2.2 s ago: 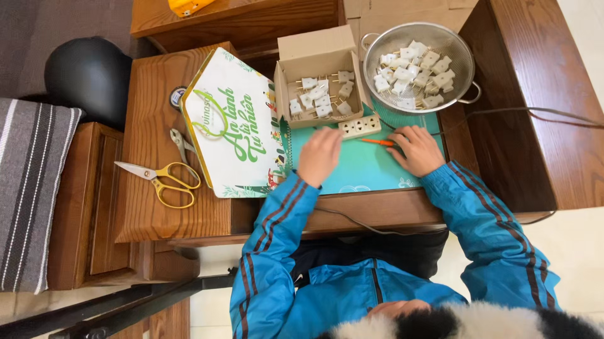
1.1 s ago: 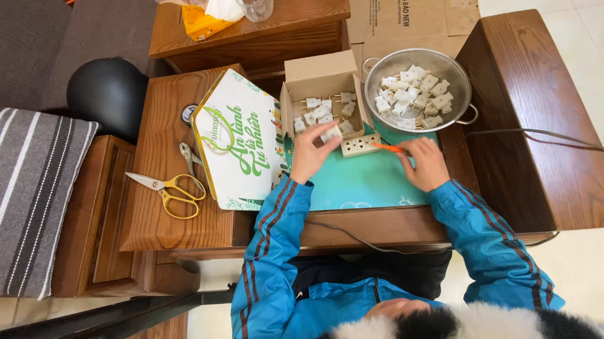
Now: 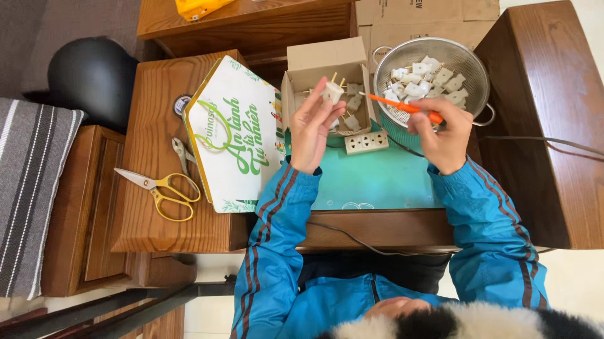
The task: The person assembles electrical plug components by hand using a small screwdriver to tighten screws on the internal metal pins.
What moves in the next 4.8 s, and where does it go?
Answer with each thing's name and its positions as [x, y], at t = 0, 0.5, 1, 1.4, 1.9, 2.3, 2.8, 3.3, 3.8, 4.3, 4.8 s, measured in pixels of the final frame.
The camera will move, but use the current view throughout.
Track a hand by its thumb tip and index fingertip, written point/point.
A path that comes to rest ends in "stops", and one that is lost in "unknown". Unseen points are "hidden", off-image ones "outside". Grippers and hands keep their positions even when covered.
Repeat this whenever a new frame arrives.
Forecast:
orange screwdriver: [404, 106] [400, 110] [400, 108] [388, 117] [386, 115] [381, 119] [384, 120] [386, 119] [380, 119] [387, 116] [389, 116]
white plug body: [332, 92] [329, 98] [334, 95] [332, 101] [345, 99] [345, 97] [345, 97] [346, 98] [341, 96] [347, 96] [347, 97]
left hand: [331, 105]/[323, 80] [317, 97]/[333, 90] [330, 103]/[329, 99] [344, 108]/[329, 84] [344, 110]/[338, 88] [345, 107]/[337, 90] [345, 106]/[338, 90] [346, 108]/[339, 92] [341, 106]/[332, 90] [346, 106]/[342, 91] [347, 107]/[343, 93]
right hand: [410, 110]/[408, 105] [404, 111]/[406, 103] [404, 111]/[404, 104] [392, 120]/[389, 112] [390, 119]/[389, 110] [387, 129]/[388, 115] [391, 126]/[396, 125] [392, 125]/[396, 121] [394, 123]/[389, 118] [403, 115]/[396, 113] [404, 116]/[401, 114]

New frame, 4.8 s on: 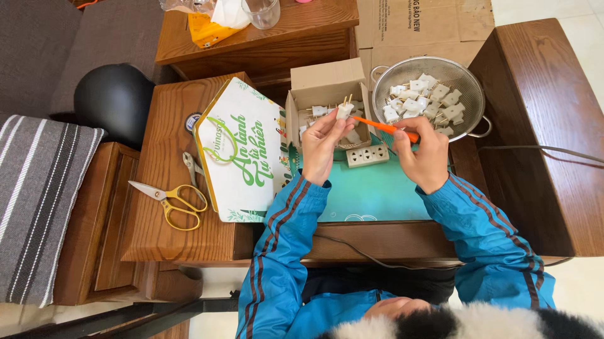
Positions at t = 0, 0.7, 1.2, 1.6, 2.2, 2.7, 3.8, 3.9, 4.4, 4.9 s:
orange screwdriver: [385, 128] [383, 129] [383, 129] [384, 129] [386, 130] [386, 130] [383, 133] [383, 132] [382, 132] [408, 118]
white plug body: [344, 111] [342, 112] [343, 112] [344, 113] [346, 113] [350, 117] [351, 119] [351, 120] [348, 119] [336, 167]
left hand: [344, 120]/[341, 108] [340, 119]/[338, 113] [339, 120]/[339, 116] [340, 119]/[341, 116] [340, 119]/[342, 117] [349, 123]/[348, 118] [352, 123]/[349, 117] [352, 123]/[348, 116] [345, 120]/[349, 118] [335, 167]/[336, 164]
right hand: [398, 128]/[396, 127] [392, 133]/[395, 131] [394, 132]/[396, 122] [393, 133]/[399, 122] [394, 133]/[403, 120] [391, 133]/[398, 123] [389, 136]/[390, 129] [388, 137]/[390, 129] [390, 134]/[390, 131] [421, 119]/[421, 118]

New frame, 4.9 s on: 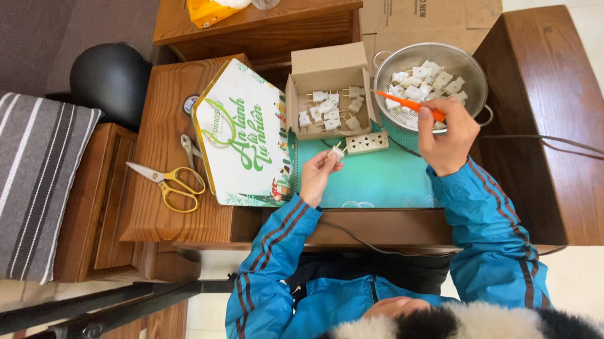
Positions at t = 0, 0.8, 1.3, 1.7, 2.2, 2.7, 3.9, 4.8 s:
orange screwdriver: [411, 105] [412, 105] [408, 104] [406, 105] [404, 106] [387, 112] [387, 158] [385, 152]
white plug body: [336, 153] [332, 164] [329, 161] [330, 160] [325, 158] [321, 152] [341, 110] [363, 113]
left hand: [335, 154]/[336, 151] [332, 170]/[332, 163] [334, 163]/[330, 157] [333, 162]/[327, 159] [328, 158]/[325, 155] [319, 152]/[318, 148] [336, 110]/[336, 100] [356, 110]/[353, 112]
right hand: [424, 106]/[423, 104] [427, 104]/[425, 104] [421, 103]/[420, 103] [419, 103]/[418, 105] [416, 103]/[415, 105] [397, 115]/[394, 110] [400, 167]/[404, 158] [360, 122]/[362, 104]

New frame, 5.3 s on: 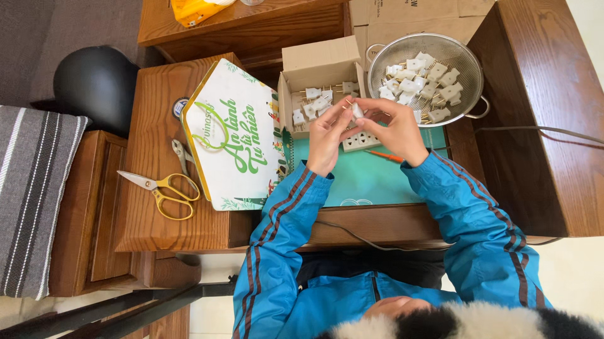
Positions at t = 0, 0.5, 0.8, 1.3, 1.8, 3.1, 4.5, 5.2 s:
white plug body: [357, 111] [353, 115] [341, 126] [309, 160] [313, 161] hidden hidden hidden
white plug casing half: hidden hidden [370, 100] [368, 169] stops
left hand: [351, 109]/[351, 97] [344, 109]/[349, 104] [335, 118]/[339, 115] [306, 150]/[308, 152] [313, 153]/[311, 154] [356, 114]/[359, 109] [358, 117]/[362, 108] [357, 115]/[366, 104]
right hand: [356, 123]/[357, 99] [355, 122]/[355, 103] [369, 110]/[371, 91] [372, 176]/[366, 165] [364, 167]/[369, 154] [365, 120]/[363, 115] [362, 119]/[362, 115] [370, 112]/[368, 113]

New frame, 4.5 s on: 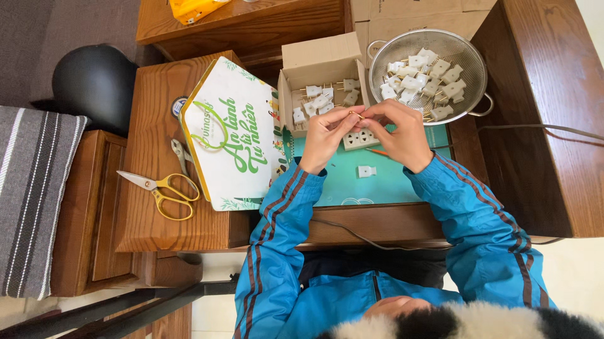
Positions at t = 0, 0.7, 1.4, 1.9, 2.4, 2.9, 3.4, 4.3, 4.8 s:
orange screwdriver: [379, 153] [379, 153] [379, 153] [384, 153] [397, 152] [390, 103] [378, 110] stops
small brass plug pin: [357, 114] [361, 114] [360, 112] [345, 108] [335, 98] [324, 95] [332, 101] stops
left hand: [358, 116]/[362, 107] [357, 114]/[366, 103] [353, 111]/[357, 106] [340, 104]/[346, 99] [333, 102]/[335, 94] [323, 101]/[323, 90] [328, 104]/[329, 92] [332, 106]/[330, 96] [333, 105]/[331, 96]
right hand: [362, 118]/[362, 115] [370, 111]/[368, 112] [366, 113]/[360, 112] [401, 155]/[404, 151] [411, 158]/[416, 154] [395, 107]/[392, 100] [384, 110]/[380, 105] [382, 113]/[380, 106] [384, 113]/[391, 104]

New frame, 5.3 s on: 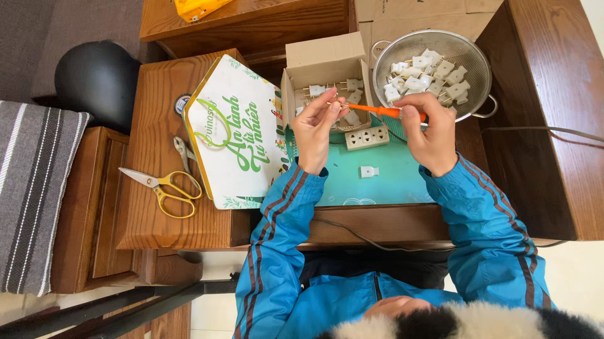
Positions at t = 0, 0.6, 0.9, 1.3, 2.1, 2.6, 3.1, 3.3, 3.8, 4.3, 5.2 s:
orange screwdriver: [387, 111] [387, 113] [428, 116] [402, 131] [395, 131] [434, 123] [399, 129] [397, 129] [394, 129] [397, 126] [403, 114]
small brass plug pin: [338, 98] [339, 103] [365, 112] [374, 116] [368, 114] [350, 106] [368, 114] [368, 115] [366, 113] [363, 109] [347, 101]
left hand: [337, 104]/[334, 89] [334, 102]/[334, 92] [360, 115]/[361, 106] [376, 127]/[376, 116] [366, 118]/[365, 111] [348, 108]/[348, 100] [366, 120]/[367, 112] [365, 119]/[366, 112] [364, 116]/[364, 111] [362, 114]/[361, 103] [345, 107]/[344, 94]
right hand: [409, 106]/[398, 105] [395, 112]/[399, 105] [416, 103]/[412, 108] [381, 113]/[378, 115] [376, 116]/[374, 116] [422, 118]/[404, 95] [372, 120]/[371, 117] [375, 117]/[373, 116] [375, 115]/[371, 115] [370, 116]/[372, 112] [414, 123]/[407, 106]

